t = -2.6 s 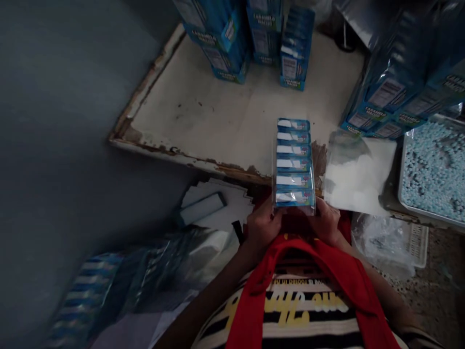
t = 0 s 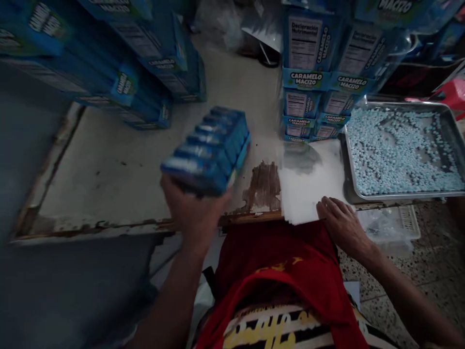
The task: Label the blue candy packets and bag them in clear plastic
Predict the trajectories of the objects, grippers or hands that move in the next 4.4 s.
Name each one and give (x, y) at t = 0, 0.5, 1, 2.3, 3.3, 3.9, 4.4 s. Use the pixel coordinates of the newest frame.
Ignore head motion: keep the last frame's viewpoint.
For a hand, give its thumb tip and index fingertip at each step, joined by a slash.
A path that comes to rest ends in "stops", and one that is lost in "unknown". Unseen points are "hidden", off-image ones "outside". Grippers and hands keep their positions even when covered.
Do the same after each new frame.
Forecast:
blue candy packet display box: (209, 150) (227, 208) (230, 225) (245, 227) (212, 238) (225, 232) (233, 231)
clear plastic bag: hidden (314, 186) (309, 197) (247, 149) (184, 140) (197, 138) (204, 139)
left hand: (241, 189)/(177, 167) (197, 232)/(215, 220) (233, 259)/(236, 230) (225, 171)/(233, 170) (172, 212)/(177, 212) (193, 228)/(192, 229) (201, 209)/(194, 211)
right hand: (326, 219)/(317, 206) (328, 216)/(324, 215) (329, 207)/(341, 206) (241, 170)/(248, 171) (233, 195)/(235, 202) (242, 215)/(232, 217) (249, 204)/(244, 209)

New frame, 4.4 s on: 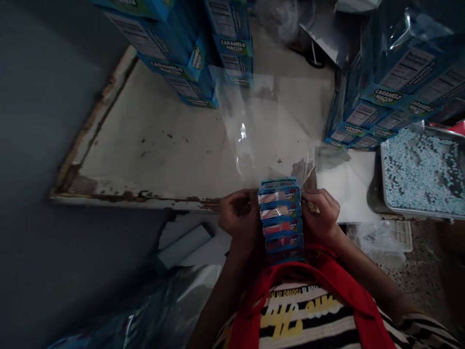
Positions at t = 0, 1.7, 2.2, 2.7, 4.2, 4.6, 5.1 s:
blue candy packet display box: (281, 220) (286, 229) (286, 203) (287, 199) (289, 209) (291, 215) (287, 196)
clear plastic bag: (267, 131) (284, 218) (284, 197) (285, 194) (285, 197) (286, 196) (283, 186)
right hand: (304, 199)/(300, 202) (310, 264)/(306, 240) (299, 240)/(303, 212) (303, 240)/(300, 219) (301, 252)/(308, 227) (292, 234)/(297, 213) (297, 236)/(304, 209)

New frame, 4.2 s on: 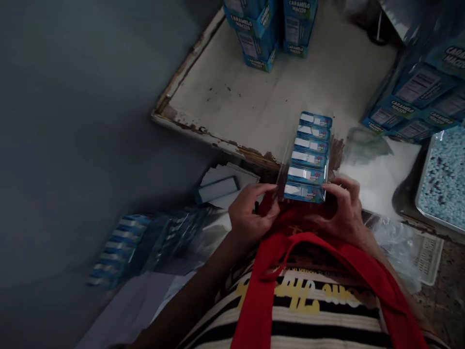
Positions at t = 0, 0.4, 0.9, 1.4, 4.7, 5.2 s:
blue candy packet display box: (309, 157) (308, 171) (309, 161) (312, 158) outside outside
left hand: (278, 197)/(278, 188) (276, 199)/(279, 194) (292, 198)/(289, 188) (286, 197)/(289, 196) (297, 184)/(255, 155) unknown
right hand: (307, 212)/(321, 186) (303, 195)/(314, 171) (307, 205)/(321, 181) (311, 199)/(313, 189) (366, 215)/(360, 205) (378, 194)/(388, 204)

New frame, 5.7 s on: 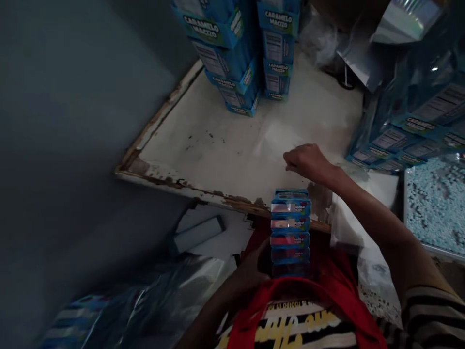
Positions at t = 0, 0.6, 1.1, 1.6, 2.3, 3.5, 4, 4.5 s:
blue candy packet display box: hidden (290, 226) (290, 226) (287, 227) (289, 228) (299, 235) (303, 207) (306, 202)
clear plastic bag: (287, 145) (295, 155) (291, 164) (287, 147) (285, 145) (303, 228) (302, 205) (305, 198)
right hand: (290, 167)/(292, 167) (285, 177)/(290, 176) (311, 189)/(306, 192) (311, 201)/(308, 208) (312, 213)/(309, 212) (335, 297)/(329, 294) (320, 261)/(320, 240) (314, 253)/(319, 224)

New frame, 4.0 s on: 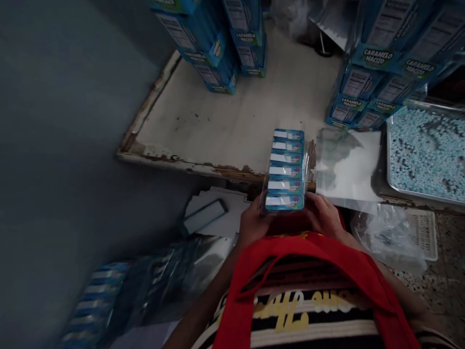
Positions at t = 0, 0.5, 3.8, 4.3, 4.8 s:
blue candy packet display box: (286, 170) (290, 167) (305, 73) stops
blue candy packet display box: hidden hidden (273, 161) (273, 179) (282, 189)
clear plastic bag: (286, 170) (291, 165) (305, 73) stops
clear plastic bag: hidden hidden (348, 167) (343, 161) (274, 119)
left hand: (280, 211)/(273, 195) (281, 208)/(273, 184) (269, 184)/(237, 166) (270, 215)/(268, 193) (249, 209)/(257, 193)
right hand: (304, 212)/(301, 193) (301, 209)/(302, 183) (339, 186)/(357, 191) (364, 139)/(358, 141) (268, 138)/(269, 135)

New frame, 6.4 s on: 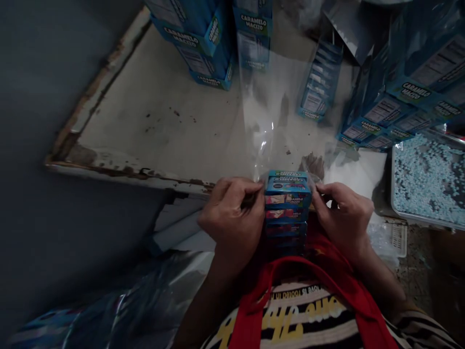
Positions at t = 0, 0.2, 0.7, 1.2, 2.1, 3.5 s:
blue candy packet display box: (287, 208) (289, 211) (289, 212) (285, 212) (285, 225) (286, 183)
clear plastic bag: (283, 121) (290, 123) (284, 116) (276, 128) (291, 225) (287, 186)
left hand: (261, 182)/(262, 189) (263, 186)/(264, 192) (263, 197)/(258, 201) (261, 200)/(262, 205) (281, 263)/(270, 239) (278, 227)/(277, 218)
right hand: (313, 186)/(312, 196) (316, 191)/(311, 197) (318, 203)/(313, 206) (310, 206)/(303, 213) (315, 260)/(314, 246) (305, 222)/(298, 217)

